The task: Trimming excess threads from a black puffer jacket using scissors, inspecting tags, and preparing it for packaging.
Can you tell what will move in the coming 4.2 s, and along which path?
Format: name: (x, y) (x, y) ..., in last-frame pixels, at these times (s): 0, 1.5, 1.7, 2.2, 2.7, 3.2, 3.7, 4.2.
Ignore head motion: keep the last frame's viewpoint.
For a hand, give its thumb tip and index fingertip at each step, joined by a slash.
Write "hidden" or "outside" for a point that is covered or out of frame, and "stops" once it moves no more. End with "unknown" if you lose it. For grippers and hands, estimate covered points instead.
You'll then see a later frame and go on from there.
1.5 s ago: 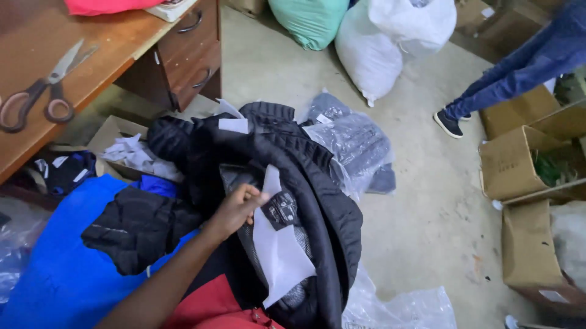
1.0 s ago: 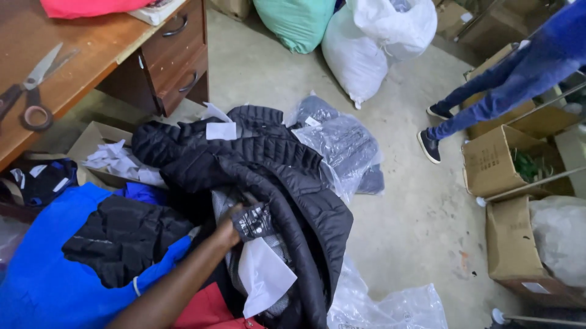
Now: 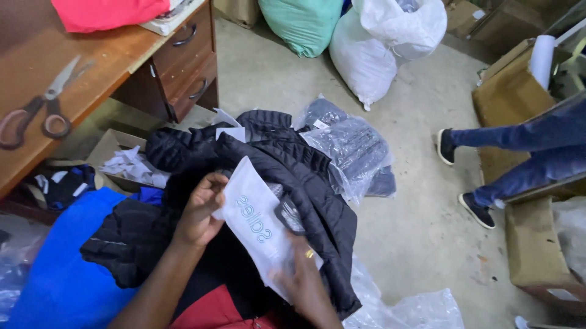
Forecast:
black-handled scissors: (48, 98) (48, 98) (48, 98) (48, 98) (48, 98) outside (17, 91) (193, 230)
black puffer jacket: (293, 215) (270, 210) (281, 222) (270, 217) (287, 190) (277, 200) (276, 214) (274, 215)
white embroidery backing sheet: (259, 224) (277, 203) (295, 228) (286, 211) (300, 195) (284, 200) (287, 208) (282, 202)
left hand: (221, 200)/(223, 181) (276, 147)/(278, 127) (339, 177)/(338, 167) (282, 231)/(280, 214) (269, 276)/(267, 271) (39, 114)/(30, 110) (53, 121)/(32, 126) (189, 229)/(200, 227)
right hand: (279, 265)/(299, 238) (259, 275)/(263, 284) (273, 261)/(264, 259) (276, 255)/(271, 246) (296, 249)/(298, 244) (294, 246)/(289, 241) (309, 250)/(302, 246) (304, 245)/(294, 245)

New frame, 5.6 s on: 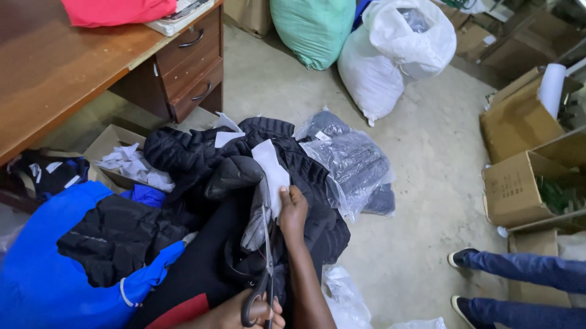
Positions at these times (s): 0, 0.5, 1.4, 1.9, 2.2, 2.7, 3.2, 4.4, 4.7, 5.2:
black-handled scissors: (269, 267) (266, 261) (256, 259) (252, 256) (250, 254) (245, 247) (236, 236) (205, 207) (199, 201) (171, 177)
black puffer jacket: (275, 206) (275, 204) (273, 204) (273, 202) (271, 202) (267, 201) (268, 194) (263, 199) (263, 196) (270, 199)
white embroidery backing sheet: (273, 174) (269, 175) (263, 180) (257, 184) (253, 184) (248, 189) (242, 188) (244, 197) (243, 198) (240, 199)
left hand: (266, 308)/(276, 310) (273, 294)/(281, 298) (271, 285)/(274, 294) (269, 275)/(275, 287) (267, 273)/(275, 284) (262, 266)/(272, 278) (256, 257)/(270, 258) (225, 223)/(242, 223) (217, 215)/(234, 214) (203, 189)/(207, 194)
right hand: (284, 190)/(284, 200) (277, 194)/(274, 195) (270, 204)/(268, 203) (267, 212)/(266, 211) (266, 217)/(265, 215) (265, 225)/(262, 225) (264, 228)/(264, 232) (263, 234)/(260, 232) stops

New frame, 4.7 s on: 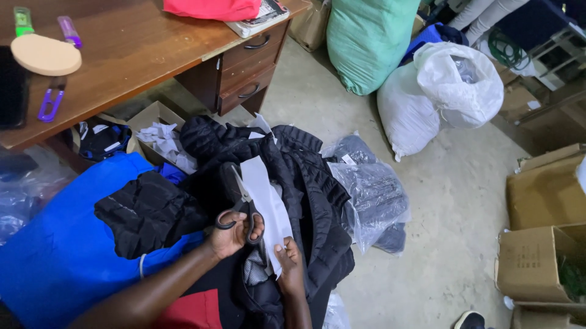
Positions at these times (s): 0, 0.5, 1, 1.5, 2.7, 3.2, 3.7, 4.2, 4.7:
black-handled scissors: (244, 201) (219, 172) (257, 168) (262, 138) (279, 228) (289, 251) (293, 245) (258, 263) (258, 282)
black puffer jacket: (288, 210) (293, 215) (300, 224) (301, 211) (304, 214) (298, 225) (305, 225) (303, 219) (310, 215)
white embroidery backing sheet: (269, 207) (265, 207) (267, 231) (286, 210) (311, 264) (307, 278) (318, 272) (309, 275) (320, 284)
left hand: (242, 216)/(258, 220) (233, 188)/(235, 194) (263, 176)/(261, 177) (271, 178)/(272, 166) (278, 266)/(281, 254) (276, 281)/(281, 271) (283, 288)/(299, 279) (238, 287)/(239, 287) (223, 297)/(227, 299)
right hand: (277, 248)/(276, 246) (277, 249)/(274, 246) (273, 269)/(274, 273) (281, 270)/(271, 268) (279, 286)/(288, 287) (273, 285)/(278, 275) (284, 279)/(284, 271) (300, 275)/(294, 281) (328, 273)/(323, 275)

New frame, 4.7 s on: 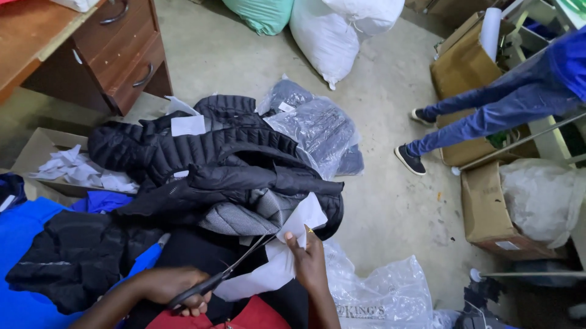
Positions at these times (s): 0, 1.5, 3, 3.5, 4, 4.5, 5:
black-handled scissors: (226, 272) (242, 269) (202, 268) (222, 273) (231, 270) (224, 266) (226, 266)
black puffer jacket: (247, 186) (252, 189) (251, 197) (249, 200) (248, 203) (251, 201) (252, 199)
white embroidery backing sheet: (284, 247) (282, 253) (266, 272) (264, 276) (263, 281) (263, 278) (273, 271)
left hand: (194, 306)/(200, 304) (217, 297)/(220, 297) (173, 277)/(170, 271) (191, 293)/(178, 299) (198, 289)/(184, 296) (193, 283)/(178, 294) (197, 283)/(186, 288)
right hand: (287, 234)/(284, 236) (289, 242)/(289, 239) (277, 258)/(278, 260) (269, 267)/(270, 261) (262, 274)/(266, 272) (271, 269)/(269, 268) (281, 259)/(282, 262)

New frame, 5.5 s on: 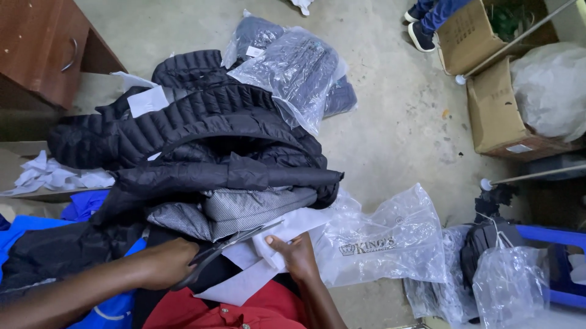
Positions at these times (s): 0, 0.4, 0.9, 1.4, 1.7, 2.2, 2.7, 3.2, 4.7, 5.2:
black-handled scissors: (220, 247) (221, 248) (217, 249) (221, 243) (222, 242) (231, 244) (232, 245) (227, 251) (222, 240) (240, 209)
black puffer jacket: (229, 176) (228, 180) (228, 180) (225, 176) (226, 175) (223, 178) (213, 180) (210, 176) (209, 165) (209, 165)
white embroidery backing sheet: (267, 249) (262, 253) (259, 256) (265, 251) (265, 253) (259, 260) (246, 267) (239, 270) (255, 253) (252, 255)
left hand: (193, 269)/(186, 275) (189, 272)/(179, 281) (183, 270)/(171, 281) (189, 265)/(180, 267) (192, 263)/(184, 261) (203, 264)/(196, 263) (205, 263)/(199, 262) (199, 267)/(189, 274) (209, 264)/(200, 266) (250, 249)/(249, 236)
right hand: (269, 242)/(270, 235) (262, 248)/(265, 245) (262, 251)/(266, 243) (285, 232)/(287, 231) (283, 233)/(284, 228) (275, 242)/(282, 229) (259, 253)/(266, 243) (255, 260)/(256, 235) (276, 265)/(279, 256) (257, 245)/(255, 221)

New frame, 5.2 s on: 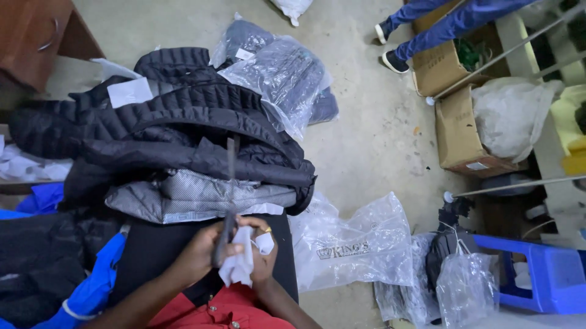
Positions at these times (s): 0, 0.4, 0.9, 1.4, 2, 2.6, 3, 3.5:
black-handled scissors: (229, 212) (219, 206) (210, 214) (246, 180) (263, 182) (137, 128) (86, 158) (13, 125)
black puffer jacket: (201, 164) (201, 164) (206, 162) (226, 159) (230, 160) (221, 170) (215, 174) (208, 160)
white embroidery backing sheet: (240, 258) (230, 260) (281, 231) (277, 234) (270, 235) (290, 242) (245, 247) (311, 231)
left hand: (237, 252)/(236, 239) (226, 236)/(233, 232) (183, 228)/(178, 215) (225, 165)/(233, 149) (249, 166)/(256, 155) (138, 154)/(129, 147) (106, 179)/(92, 177) (75, 161)/(80, 137)
right hand: (245, 247)/(244, 224) (223, 238)/(232, 230) (275, 217)/(282, 208) (277, 230)/(279, 216) (269, 225)/(278, 214) (293, 230)/(290, 222) (238, 225)/(237, 221) (308, 201)/(310, 194)

